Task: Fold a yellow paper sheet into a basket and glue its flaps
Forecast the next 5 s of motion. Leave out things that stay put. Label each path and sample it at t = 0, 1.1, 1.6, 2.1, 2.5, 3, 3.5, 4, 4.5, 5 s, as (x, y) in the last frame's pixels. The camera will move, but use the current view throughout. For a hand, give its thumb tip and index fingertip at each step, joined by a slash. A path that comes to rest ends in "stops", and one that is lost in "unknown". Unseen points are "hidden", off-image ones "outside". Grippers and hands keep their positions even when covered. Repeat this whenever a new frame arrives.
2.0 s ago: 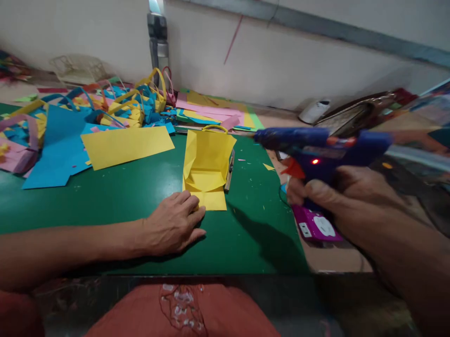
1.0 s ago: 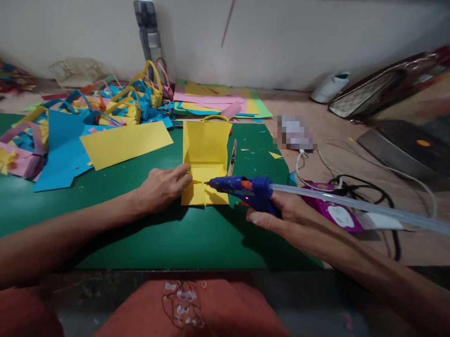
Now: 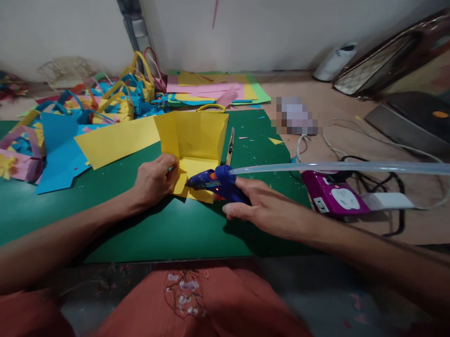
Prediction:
folded yellow paper basket: (193, 156) (193, 155) (194, 154) (198, 156) (198, 156) (198, 154) (182, 150) stops
blue hot glue gun: (219, 182) (217, 177) (221, 189) (257, 182) (255, 180) (250, 180) (251, 182) (244, 202) (223, 218) (217, 206)
left hand: (174, 167)/(177, 166) (175, 168)/(177, 167) (174, 169)/(177, 168) (173, 175)/(182, 169) (164, 201)/(172, 186) (169, 223)/(184, 191) (188, 223)/(193, 188) (183, 188)/(184, 191) (188, 192)/(190, 188) (183, 189)/(196, 176)
right hand: (223, 203)/(216, 192) (222, 198)/(215, 188) (229, 211)/(222, 202) (255, 201)/(248, 195) (253, 200)/(248, 199) (248, 198)/(244, 199) (247, 200)/(244, 194) (251, 217)/(232, 192) (248, 232)/(216, 201) (235, 221)/(214, 195)

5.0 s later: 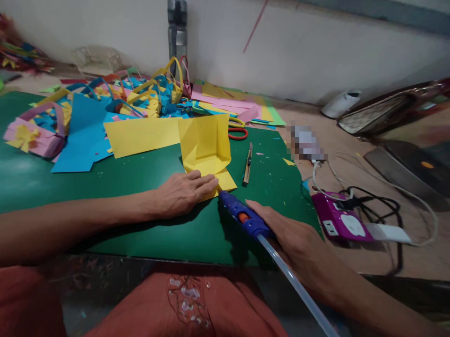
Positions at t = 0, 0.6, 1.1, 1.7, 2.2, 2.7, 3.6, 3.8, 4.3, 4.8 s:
blue hot glue gun: (243, 216) (244, 204) (243, 201) (252, 195) (271, 202) (271, 170) (272, 141) stops
left hand: (203, 193)/(217, 183) (205, 196)/(207, 192) (206, 195)/(207, 193) (205, 196)/(207, 193) (205, 195)/(207, 192) (207, 197)/(210, 194) (206, 197)/(213, 195) (206, 197)/(210, 195) stops
right hand: (261, 233)/(240, 204) (251, 221)/(241, 192) (248, 216)/(239, 189) (251, 210)/(244, 194) (268, 223)/(264, 215) unknown

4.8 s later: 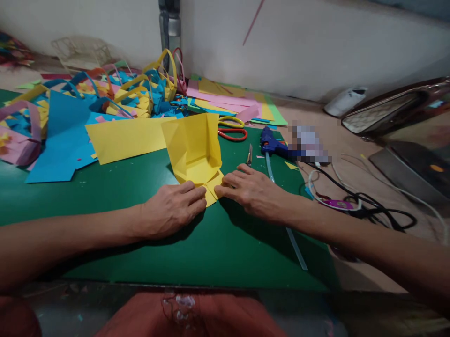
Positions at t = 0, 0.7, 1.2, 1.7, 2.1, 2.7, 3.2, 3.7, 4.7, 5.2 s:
left hand: (200, 208)/(202, 203) (201, 206)/(209, 198) (200, 206)/(207, 200) (200, 206)/(206, 200) (201, 206)/(207, 199) (200, 207)/(209, 200) (201, 207)/(208, 199) (199, 206)/(203, 202) (198, 205)/(201, 202) (198, 204)/(207, 196)
right hand: (233, 192)/(219, 192) (222, 197)/(225, 199) (224, 200)/(226, 202) (224, 202)/(227, 203) (225, 203)/(228, 204) (231, 207)/(222, 202) (224, 198)/(225, 201) (225, 200)/(223, 201) (226, 202)/(226, 206) (228, 204)/(226, 205)

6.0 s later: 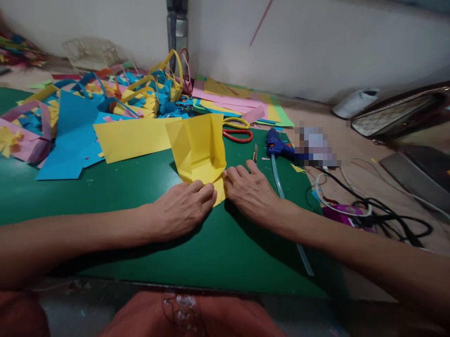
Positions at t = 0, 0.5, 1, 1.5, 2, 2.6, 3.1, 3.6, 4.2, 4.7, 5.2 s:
folded yellow paper basket: (200, 157) (199, 158) (198, 158) (199, 160) (199, 160) (205, 163) (219, 170) (210, 163) (214, 159) (217, 164) (217, 169)
left hand: (202, 205)/(213, 198) (201, 206)/(213, 198) (202, 205)/(208, 199) (203, 207)/(208, 201) (206, 211)/(209, 203) (191, 205)/(200, 205) (199, 210)/(194, 203) (202, 221)/(203, 199) (199, 225)/(194, 206) (196, 218)/(187, 206) (196, 217)/(194, 194)
right hand: (232, 183)/(229, 183) (234, 199)/(222, 191) (220, 202)/(219, 203) (225, 211)/(221, 206) (228, 215)/(223, 212) (247, 208)/(241, 208) (232, 210)/(231, 211) (231, 207)/(212, 191) (211, 190)/(198, 177) (204, 192)/(199, 189) (214, 197)/(201, 183)

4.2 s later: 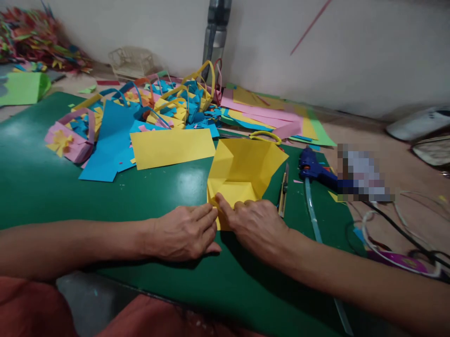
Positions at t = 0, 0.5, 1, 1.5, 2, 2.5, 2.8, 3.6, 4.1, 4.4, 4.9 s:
folded yellow paper basket: (240, 180) (243, 185) (242, 190) (240, 186) (237, 184) (239, 190) (239, 189) (238, 187) (238, 187) (239, 187) (236, 185)
left hand: (219, 249)/(214, 225) (217, 242)/(208, 225) (216, 239)/(216, 213) (216, 240)/(208, 222) (216, 239)/(208, 221) (216, 238)/(213, 216) (214, 241)/(216, 211) (220, 245)/(220, 208) (228, 243)/(225, 206) (225, 243)/(220, 209) (220, 238)/(216, 211)
right hand: (234, 212)/(219, 194) (226, 212)/(220, 207) (236, 219)/(222, 201) (222, 210)/(220, 215) (218, 207)/(218, 212) (240, 227)/(226, 203) (253, 232)/(228, 205) (257, 231)/(230, 203) (268, 235)/(261, 235) (270, 237)/(266, 241) (270, 236)/(266, 238)

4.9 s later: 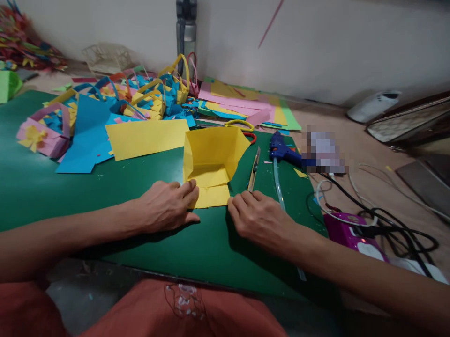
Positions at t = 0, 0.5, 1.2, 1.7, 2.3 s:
left hand: (198, 215)/(195, 192) (192, 210)/(195, 196) (182, 207)/(191, 198) (188, 213)/(185, 205) (189, 217)/(178, 208)
right hand: (240, 207)/(238, 210) (242, 202)/(239, 210) (213, 206)/(208, 208) (211, 195)/(208, 201) (208, 191)/(203, 196)

